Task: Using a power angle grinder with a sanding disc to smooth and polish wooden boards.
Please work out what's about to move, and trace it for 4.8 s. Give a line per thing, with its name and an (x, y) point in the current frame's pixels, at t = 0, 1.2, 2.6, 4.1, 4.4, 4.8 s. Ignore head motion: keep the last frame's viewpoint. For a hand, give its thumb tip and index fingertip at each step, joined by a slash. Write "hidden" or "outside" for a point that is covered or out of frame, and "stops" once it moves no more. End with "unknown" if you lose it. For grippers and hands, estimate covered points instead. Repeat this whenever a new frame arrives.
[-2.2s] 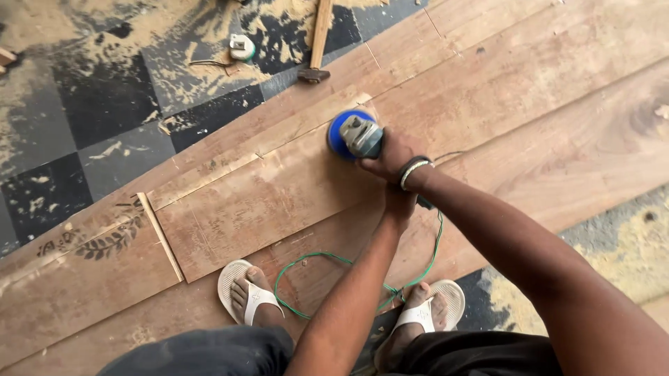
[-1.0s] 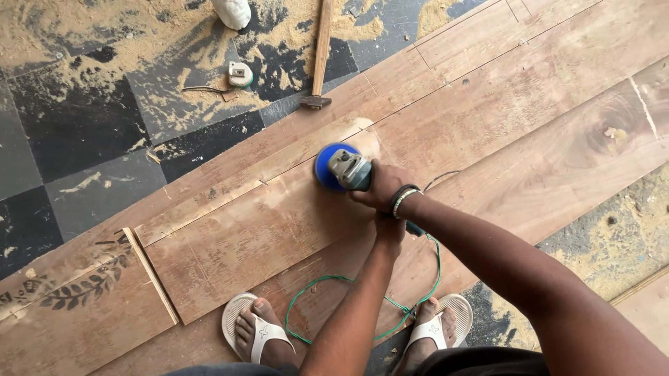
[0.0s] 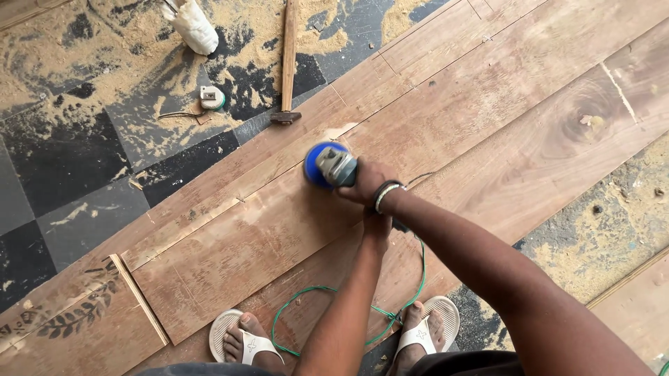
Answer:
angle grinder with blue sanding disc: (340, 169) (391, 120) (374, 126) (379, 124) (340, 143) (272, 201)
left hand: (395, 198)/(389, 190) (429, 165)/(421, 168) (413, 169)/(411, 166) (415, 168)/(407, 165) (382, 180)/(381, 177) (342, 206)/(335, 198)
right hand: (337, 196)/(359, 173) (376, 141)/(399, 137) (367, 142)/(393, 134) (368, 146)/(392, 143) (331, 166)/(359, 152) (276, 227)/(294, 197)

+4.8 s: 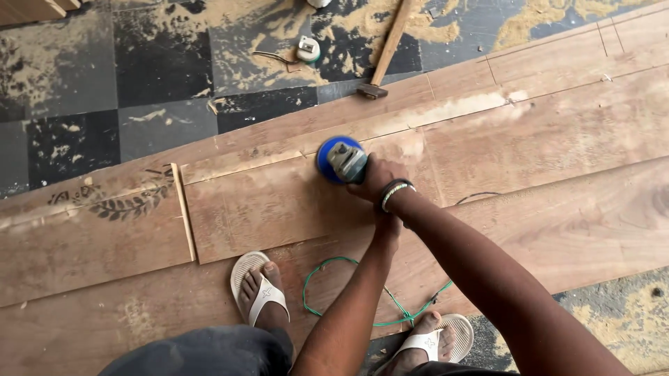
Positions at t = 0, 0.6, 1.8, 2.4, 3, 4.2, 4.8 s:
angle grinder with blue sanding disc: (350, 164) (497, 151) (518, 130) (537, 151) (539, 157) (512, 146) (506, 114)
left hand: (413, 190)/(406, 181) (526, 215)/(515, 214) (538, 193)/(531, 195) (534, 213)/(536, 211) (526, 211)/(521, 215) (472, 180)/(482, 186) (478, 173)/(476, 179)
right hand: (349, 187)/(373, 167) (475, 171)/(498, 178) (517, 141)/(542, 144) (542, 149)/(567, 158) (538, 150)/(559, 173) (519, 134)/(542, 158) (511, 100)/(531, 127)

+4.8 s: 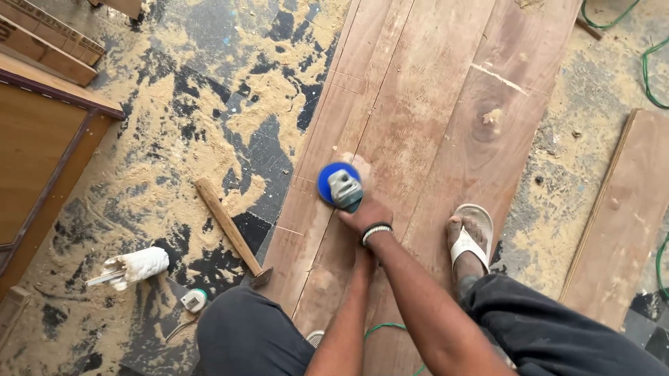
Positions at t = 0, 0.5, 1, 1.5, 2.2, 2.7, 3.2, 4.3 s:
angle grinder with blue sanding disc: (346, 191) (387, 146) (395, 121) (393, 125) (393, 121) (391, 120) (390, 122) (381, 128)
left hand: (379, 227)/(382, 225) (388, 193)/(394, 189) (408, 165)/(412, 165) (415, 167)/(419, 171) (411, 170)/(414, 172) (410, 168)/(413, 171) (409, 170)/(414, 175) (414, 173)/(410, 178)
right hand: (338, 211)/(367, 198) (378, 161)/(403, 151) (387, 137)/(414, 121) (388, 140)/(413, 127) (388, 136)/(413, 128) (385, 135)/(411, 125) (384, 136)/(408, 126) (371, 147)/(399, 131)

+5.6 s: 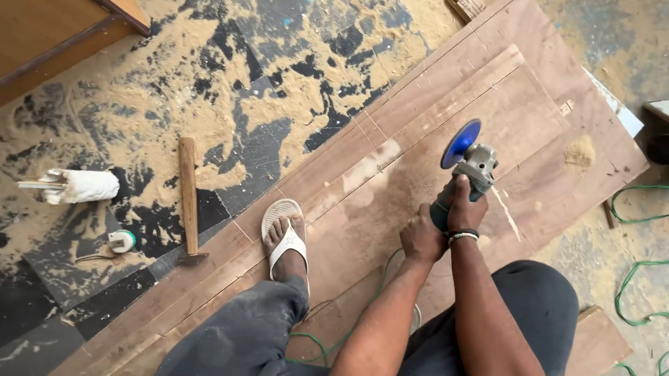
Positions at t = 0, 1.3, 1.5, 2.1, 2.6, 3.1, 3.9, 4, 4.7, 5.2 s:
angle grinder with blue sanding disc: (473, 171) (411, 169) (414, 165) (408, 157) (425, 160) (447, 144) (409, 162) (414, 160) (439, 150) (447, 136)
left hand: (449, 227)/(430, 215) (428, 224)/(424, 228) (427, 222)/(425, 222) (427, 206)/(426, 198) (446, 202)/(443, 207) (447, 203)/(443, 206) (441, 198)/(439, 199) (440, 200)/(438, 201) (446, 205)/(446, 202) (449, 198)/(450, 194)
right hand: (461, 176)/(462, 178) (393, 187)/(410, 189) (400, 181)/(419, 190) (395, 180)/(415, 176) (411, 184)/(430, 180) (427, 161)/(442, 167) (401, 181)/(420, 175) (405, 179)/(424, 174) (423, 174)/(442, 170) (433, 160)/(452, 163)

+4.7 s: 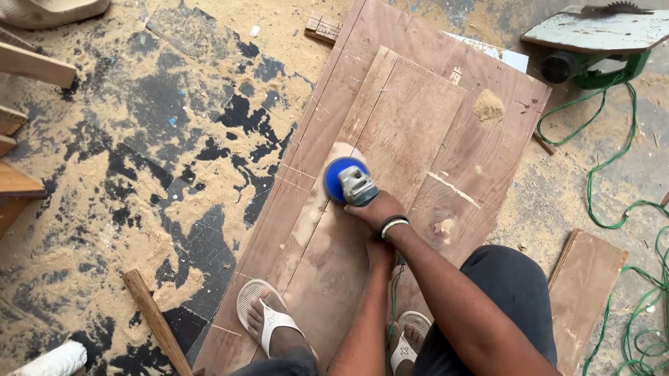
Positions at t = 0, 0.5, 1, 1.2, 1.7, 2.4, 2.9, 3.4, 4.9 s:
angle grinder with blue sanding disc: (359, 188) (358, 175) (348, 196) (377, 171) (383, 172) (384, 176) (389, 159) (386, 148) (386, 170)
left hand: (392, 232)/(392, 229) (393, 224)/(393, 221) (398, 228)/(399, 227) (407, 218)/(406, 216) (416, 226)/(408, 215) (420, 225)/(417, 223) (417, 215)/(416, 218) (418, 203)/(416, 209) (417, 222)/(414, 223)
right hand: (347, 214)/(366, 204) (346, 199)/(369, 194) (341, 219)/(362, 209) (363, 194)/(383, 190) (370, 195)/(391, 194) (369, 203)/(390, 194) (372, 181)/(392, 184) (372, 171)/(395, 175) (368, 191)/(390, 190)

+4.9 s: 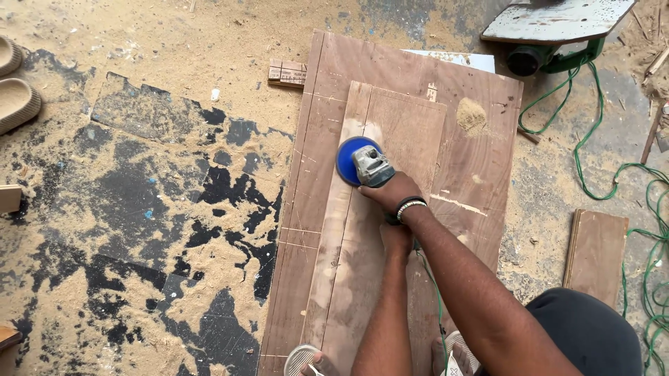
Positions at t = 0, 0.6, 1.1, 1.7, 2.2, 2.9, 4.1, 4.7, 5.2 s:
angle grinder with blue sanding disc: (374, 169) (366, 175) (353, 169) (339, 147) (340, 145) (317, 169) (336, 194) (365, 189) (370, 181)
left hand: (412, 215)/(409, 217) (405, 219)/(402, 222) (403, 205)/(401, 205) (381, 195)/(383, 191) (384, 191)/(385, 193) (368, 209)/(366, 205) (392, 227)/(387, 223) (416, 239)/(402, 237) (399, 247)/(386, 239)
right hand: (361, 191)/(381, 188) (352, 198)/(372, 194) (350, 195)/(371, 188) (336, 174)/(358, 168) (337, 172)/(360, 166) (318, 197)/(341, 185) (335, 225)/(354, 212) (356, 217)/(379, 217) (354, 203)/(369, 210)

